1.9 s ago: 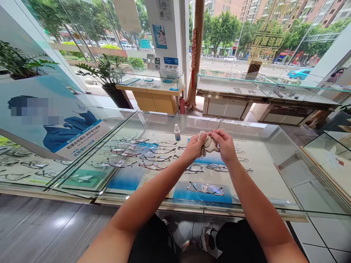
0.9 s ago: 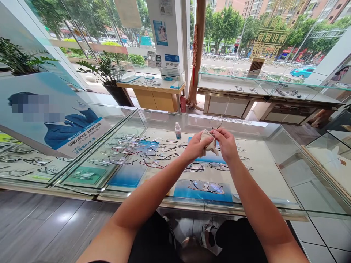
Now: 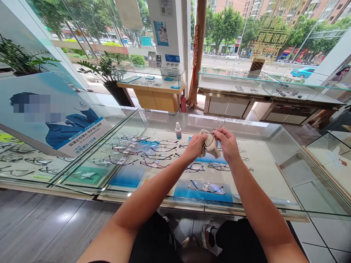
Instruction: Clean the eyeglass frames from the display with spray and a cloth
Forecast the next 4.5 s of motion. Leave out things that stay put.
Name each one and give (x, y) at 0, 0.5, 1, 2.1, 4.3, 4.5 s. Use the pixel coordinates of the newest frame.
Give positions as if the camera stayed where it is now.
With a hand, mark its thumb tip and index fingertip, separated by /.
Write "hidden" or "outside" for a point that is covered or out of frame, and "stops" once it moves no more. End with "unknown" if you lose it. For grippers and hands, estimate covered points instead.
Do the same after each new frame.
thin metal-framed eyeglasses: (212, 135) (215, 134) (213, 136) (205, 133) (228, 125) (227, 123)
beige cleaning cloth: (210, 144) (212, 143) (211, 144) (204, 137) hidden (154, 125)
left hand: (210, 132)/(208, 141) (217, 142)/(216, 137) (211, 133)/(209, 143) (207, 131)/(206, 133) unknown
right hand: (215, 131)/(213, 135) (217, 131)/(216, 133) (214, 132)/(214, 134) (204, 140)/(204, 138) (228, 125)/(227, 128) (227, 125)/(225, 128)

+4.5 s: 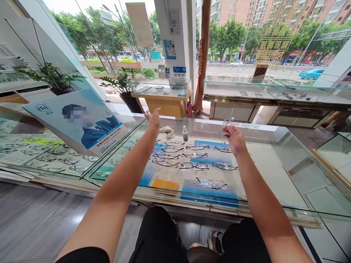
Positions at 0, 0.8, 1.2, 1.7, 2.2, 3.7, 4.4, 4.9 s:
thin metal-framed eyeglasses: (229, 125) (222, 135) (215, 104) (217, 93) (219, 92) (220, 92) (218, 89) (218, 90)
left hand: (162, 106)/(155, 105) (220, 139)/(221, 126) (211, 108)/(204, 90) (212, 102)/(201, 83) (211, 102)/(202, 86) (211, 101)/(201, 86) (209, 99)/(192, 82) (210, 98)/(197, 84)
right hand: (228, 126)/(227, 130) (227, 133)/(226, 139) (233, 118)/(234, 101) (226, 105)/(238, 88) (229, 103)/(242, 86) (233, 101)/(244, 85) (231, 101)/(244, 81) (231, 102)/(245, 82)

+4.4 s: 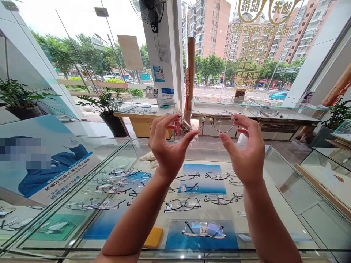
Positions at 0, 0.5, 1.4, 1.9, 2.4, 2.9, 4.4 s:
right hand: (222, 134)/(234, 115) (222, 135)/(235, 116) (221, 135)/(230, 119) (224, 133)/(232, 118) (222, 134)/(230, 119) (223, 134)/(229, 119) (221, 136)/(227, 121)

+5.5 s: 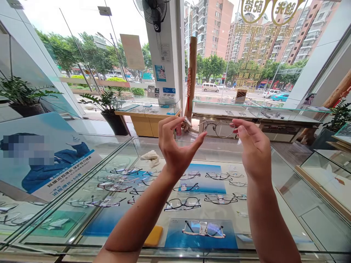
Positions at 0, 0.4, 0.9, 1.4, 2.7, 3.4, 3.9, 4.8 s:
thin metal-framed eyeglasses: (209, 127) (209, 128) (210, 128) (216, 138) (211, 134) (223, 174) (227, 179) (216, 164)
left hand: (206, 134)/(185, 120) (205, 133)/(186, 119) (204, 133)/(188, 117) (212, 141)/(207, 123) (213, 136)/(213, 139) (217, 174)/(217, 177) (217, 181)/(216, 185) (217, 181)/(217, 183)
right hand: (240, 127)/(233, 122) (238, 128)/(230, 124) (238, 129)/(232, 124) (220, 138)/(219, 139) (213, 137)/(212, 137) (245, 151)/(254, 163) (239, 154)/(247, 164) (240, 151)/(249, 164)

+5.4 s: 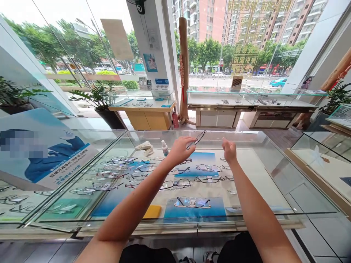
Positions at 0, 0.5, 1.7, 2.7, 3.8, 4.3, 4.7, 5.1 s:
thin metal-framed eyeglasses: (196, 140) (188, 143) (191, 152) (191, 149) (191, 151) (188, 145) (188, 145) (190, 142)
left hand: (194, 146)/(198, 142) (186, 149)/(190, 144) (190, 152)/(188, 151) (190, 151)/(190, 152) (188, 150)/(188, 152) (184, 148)/(185, 150) (187, 148)/(186, 150) (185, 146)/(185, 149)
right hand: (223, 138)/(229, 149) (203, 135)/(207, 149) (192, 152)/(200, 150) (193, 148)/(202, 149) (194, 152)/(201, 150) (206, 145)/(206, 148) (199, 147)/(198, 148) (191, 152)/(191, 150)

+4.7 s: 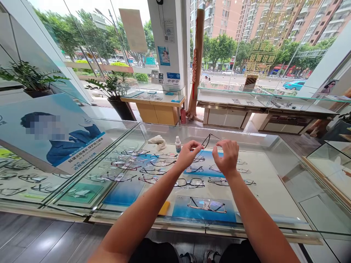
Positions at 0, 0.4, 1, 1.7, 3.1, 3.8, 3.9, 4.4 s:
thin metal-framed eyeglasses: (205, 143) (206, 140) (192, 138) (206, 145) (210, 145) (204, 150) stops
small spray bottle: (178, 145) (178, 145) (178, 145) (178, 145) (180, 145) (192, 151) stops
left hand: (203, 146)/(201, 148) (201, 144)/(200, 146) (194, 138)/(192, 139) (205, 148)/(204, 149) (170, 128)/(184, 149) (197, 140)/(195, 155) stops
right hand: (217, 147)/(215, 147) (206, 150)/(206, 148) (208, 151)/(209, 150) (202, 152)/(202, 148) (208, 146)/(205, 148) (202, 153)/(198, 157) (202, 153)/(198, 158) (205, 150)/(202, 154)

